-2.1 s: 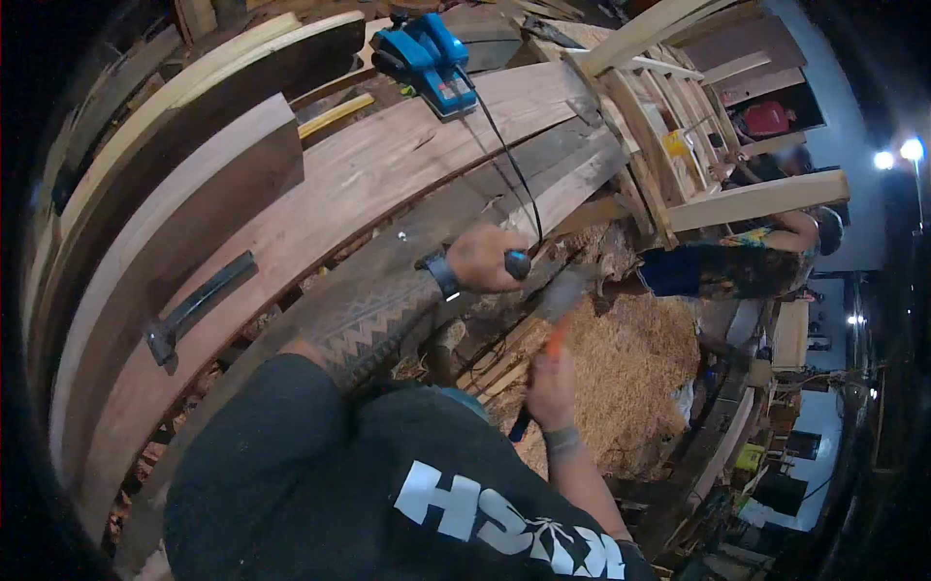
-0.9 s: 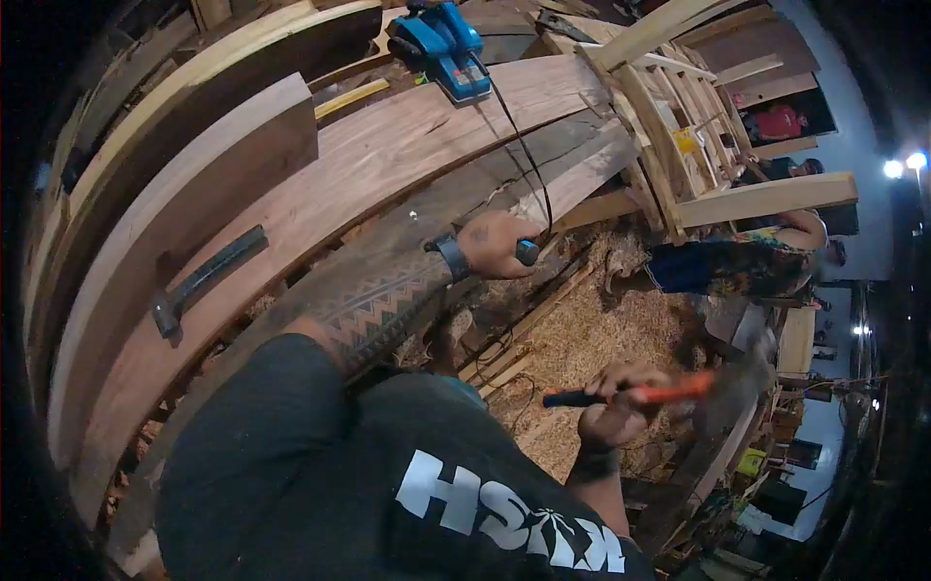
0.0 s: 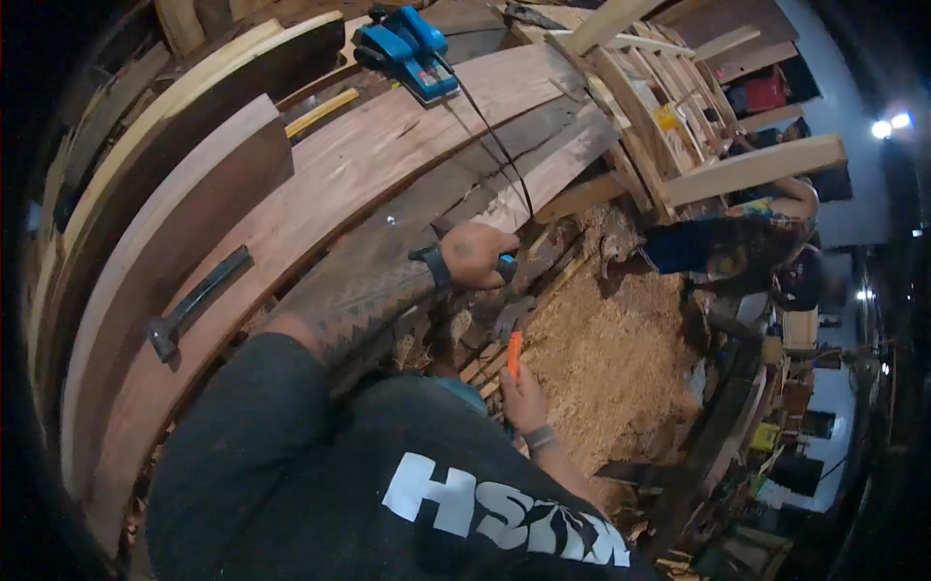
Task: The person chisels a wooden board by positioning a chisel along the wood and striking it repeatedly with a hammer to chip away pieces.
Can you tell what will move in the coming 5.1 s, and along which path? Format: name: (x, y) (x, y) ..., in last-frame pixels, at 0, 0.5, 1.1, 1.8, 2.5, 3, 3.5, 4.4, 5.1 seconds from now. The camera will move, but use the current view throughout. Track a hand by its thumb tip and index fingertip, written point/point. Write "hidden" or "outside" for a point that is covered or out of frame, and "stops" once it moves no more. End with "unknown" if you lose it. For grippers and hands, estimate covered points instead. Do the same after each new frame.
chisel with blue and black handle: (503, 264) (457, 255) (483, 238) (543, 386) (490, 306) (488, 303) (482, 295) (468, 273) (466, 284)
claw hammer with orange and blue handle: (514, 356) (506, 410) (494, 401) (499, 394) (497, 399) (497, 400) (548, 362) (613, 421) (555, 360)
left hand: (500, 278)/(507, 258) (486, 304)/(482, 302) (498, 264)/(485, 247) (527, 383)/(538, 364) (482, 320)/(488, 303) (479, 315)/(482, 298) (474, 308)/(476, 289) (464, 294)/(466, 275) (458, 307)/(463, 286)
right hand: (502, 373)/(502, 377) (504, 423)/(515, 430) (495, 414)/(502, 414) (503, 399)/(504, 402) (493, 415)/(504, 415) (492, 415)/(507, 414) (513, 378)/(516, 368) (547, 390)/(547, 375) (522, 373)/(524, 367)

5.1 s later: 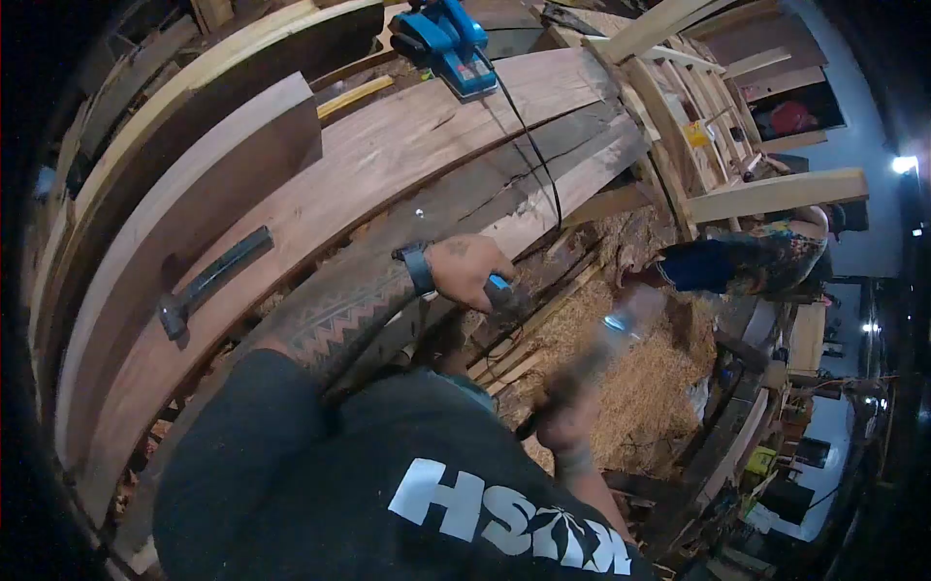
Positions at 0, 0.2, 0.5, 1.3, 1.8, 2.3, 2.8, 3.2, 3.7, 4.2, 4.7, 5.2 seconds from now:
chisel with blue and black handle: (496, 286) (497, 287) (495, 290) (494, 322) (449, 262) (458, 268) (471, 309) (479, 295) (493, 323) (476, 333) (475, 337) (516, 460)
claw hammer with orange and blue handle: (579, 370) (603, 422) (650, 416) (542, 385) (532, 422) (543, 433) (550, 431) (536, 435) (466, 428) (442, 447) stops
left hand: (487, 309)/(493, 288) (487, 307)/(493, 284) (485, 308)/(489, 288) (475, 330)/(501, 316) (473, 321)/(479, 312) (478, 325)/(473, 316) (479, 319)/(475, 309) (485, 339)/(486, 322) (484, 331)/(493, 319) (477, 345)/(478, 327) (474, 349)/(483, 335) (504, 497)/(516, 488)
right hand: (546, 381)/(547, 375) (533, 387)/(538, 382) (604, 410)/(603, 394) (533, 393)/(534, 406) (529, 433)/(534, 440) (540, 449)/(544, 452) (550, 462)/(544, 456) (537, 465)/(533, 461) (466, 454)/(468, 452) (439, 473)/(451, 473) stops

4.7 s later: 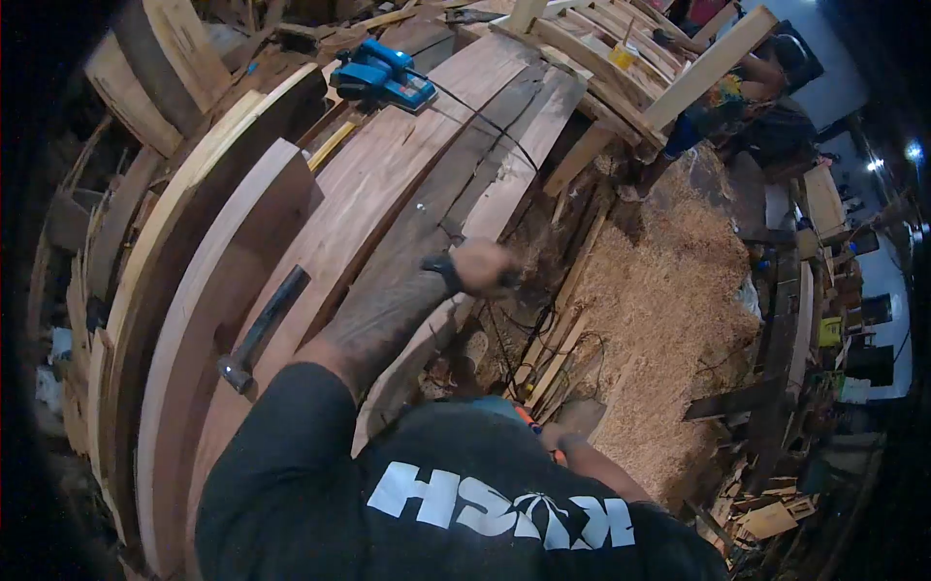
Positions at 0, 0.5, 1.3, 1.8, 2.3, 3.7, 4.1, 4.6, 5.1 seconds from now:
chisel with blue and black handle: (502, 276) (574, 349) (510, 260) (508, 247) (489, 228) (472, 231) (449, 208) (483, 223) (488, 227)
claw hammer with orange and blue handle: (528, 420) (523, 414) (523, 420) (519, 418) (567, 315) (511, 287) (776, 347) (537, 288) (534, 319)
left hand: (505, 286)/(507, 271) (580, 390)/(587, 378) (503, 277)/(506, 256) (510, 264)/(509, 244) (500, 242)/(486, 231) (485, 243)/(484, 231) (466, 227)/(460, 202) (486, 242)/(484, 226) (488, 249)/(489, 233)
right hand: (535, 443)/(542, 442) (529, 442)/(539, 443) (539, 445)/(545, 446) (541, 446)/(551, 443) (563, 379)/(576, 359) (502, 341)/(522, 335) (667, 314)/(681, 303) (521, 335)/(528, 331) (512, 365)/(526, 362)

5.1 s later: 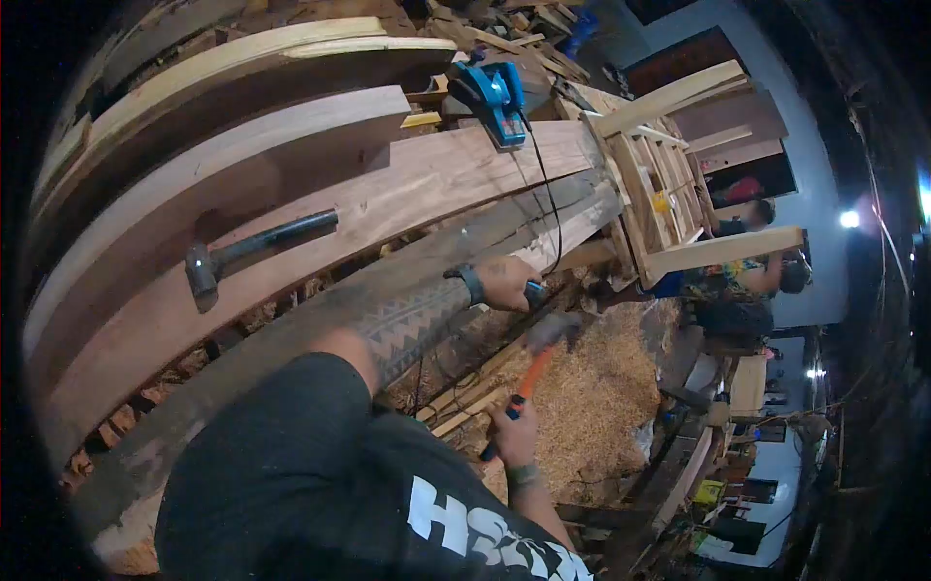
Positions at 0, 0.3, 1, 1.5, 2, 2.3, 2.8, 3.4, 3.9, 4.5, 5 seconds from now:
chisel with blue and black handle: (532, 289) (532, 306) (527, 304) (532, 308) (531, 300) (522, 325) (516, 327) (518, 327) (459, 290) (445, 167) (482, 249)
claw hammer with orange and blue handle: (529, 381) (703, 463) (650, 461) (656, 455) (649, 430) (533, 391) (518, 382) (500, 408) (458, 454) (453, 469) (459, 450)
left hand: (523, 306)/(529, 294) (523, 317)/(529, 303) (519, 319)/(531, 303) (523, 318)/(530, 304) (522, 309)/(529, 296) (515, 328)/(519, 316) (510, 331)/(519, 321) (509, 332)/(515, 321) (486, 317)/(495, 317) (462, 115)/(457, 129) (510, 238)/(508, 235)
right hand: (493, 410)/(505, 412) (676, 435)/(671, 436) (611, 422)/(612, 430) (611, 420)/(617, 427) (595, 410)/(596, 411) (506, 404)/(514, 407) (485, 401)/(496, 402) (467, 428)/(474, 430) (457, 479)/(460, 482) (454, 494)/(460, 493) (472, 481)/(476, 484)

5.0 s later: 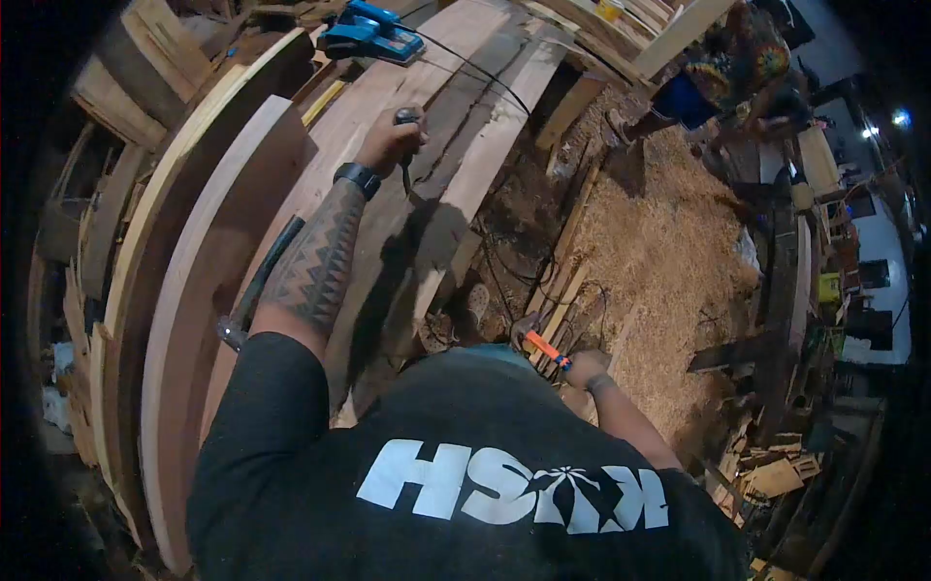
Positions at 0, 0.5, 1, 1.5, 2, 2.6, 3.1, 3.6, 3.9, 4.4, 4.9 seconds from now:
chisel with blue and black handle: (406, 154) (413, 159) (428, 168) (419, 161) (441, 155) (493, 194) (484, 191) (471, 184) (476, 187) stops
claw hammer with orange and blue handle: (544, 346) (545, 355) (540, 266) (620, 157) (643, 185) (696, 240) (631, 260) (590, 251) (522, 260) (537, 257) (539, 256)
left hand: (421, 127)/(421, 126) (425, 132)/(426, 130) (448, 161)/(444, 157) (442, 160)/(434, 158) (461, 171)/(454, 153) (490, 212)/(491, 193) (481, 201)/(480, 188) (477, 198)/(472, 183) (479, 201)/(477, 185) (480, 201)/(481, 182) (482, 201)/(478, 190)
right hand: (571, 372)/(577, 372) (563, 376)/(569, 381) (534, 316)/(546, 308) (559, 207)/(567, 206) (579, 224)/(591, 224) (647, 248)/(653, 236) (570, 287)/(580, 279) (551, 279)/(560, 278) (519, 291)/(526, 286) (529, 293)/(539, 293) (525, 294)/(535, 289)

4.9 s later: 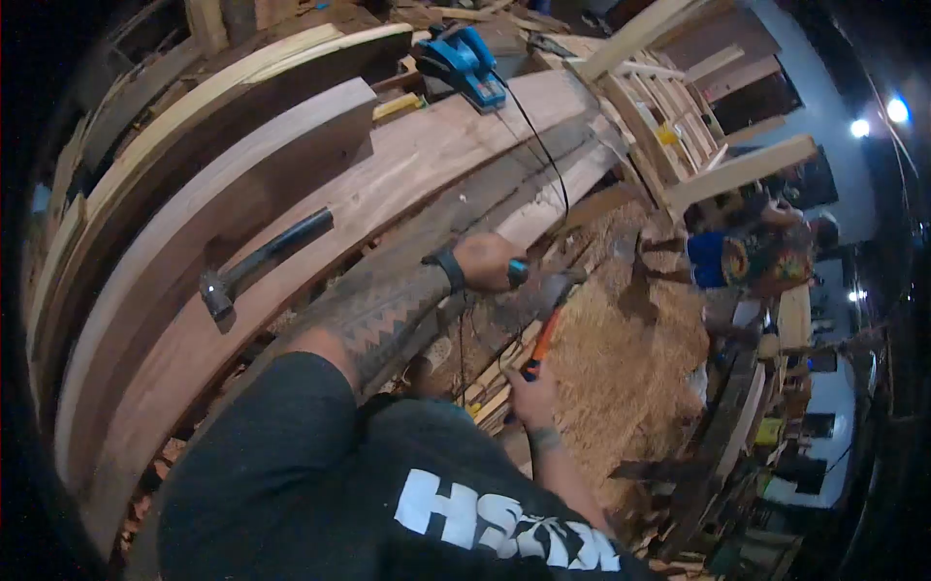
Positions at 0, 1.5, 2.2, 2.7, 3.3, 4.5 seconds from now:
chisel with blue and black handle: (515, 270) (511, 281) (510, 281) (507, 284) (474, 272) (505, 212)
claw hammer with orange and blue handle: (541, 346) (511, 353) (584, 381) (568, 366) (510, 406) (500, 423)
left hand: (516, 280)/(515, 269) (505, 287)/(509, 274) (501, 288)/(507, 274) (501, 293)/(505, 277) (519, 314)/(508, 308) (525, 224)/(508, 220)
right hand: (517, 374)/(527, 373) (493, 376)/(501, 377) (522, 382)/(526, 386) (528, 385)/(536, 386) (498, 438)/(503, 440) (507, 453)/(515, 451)

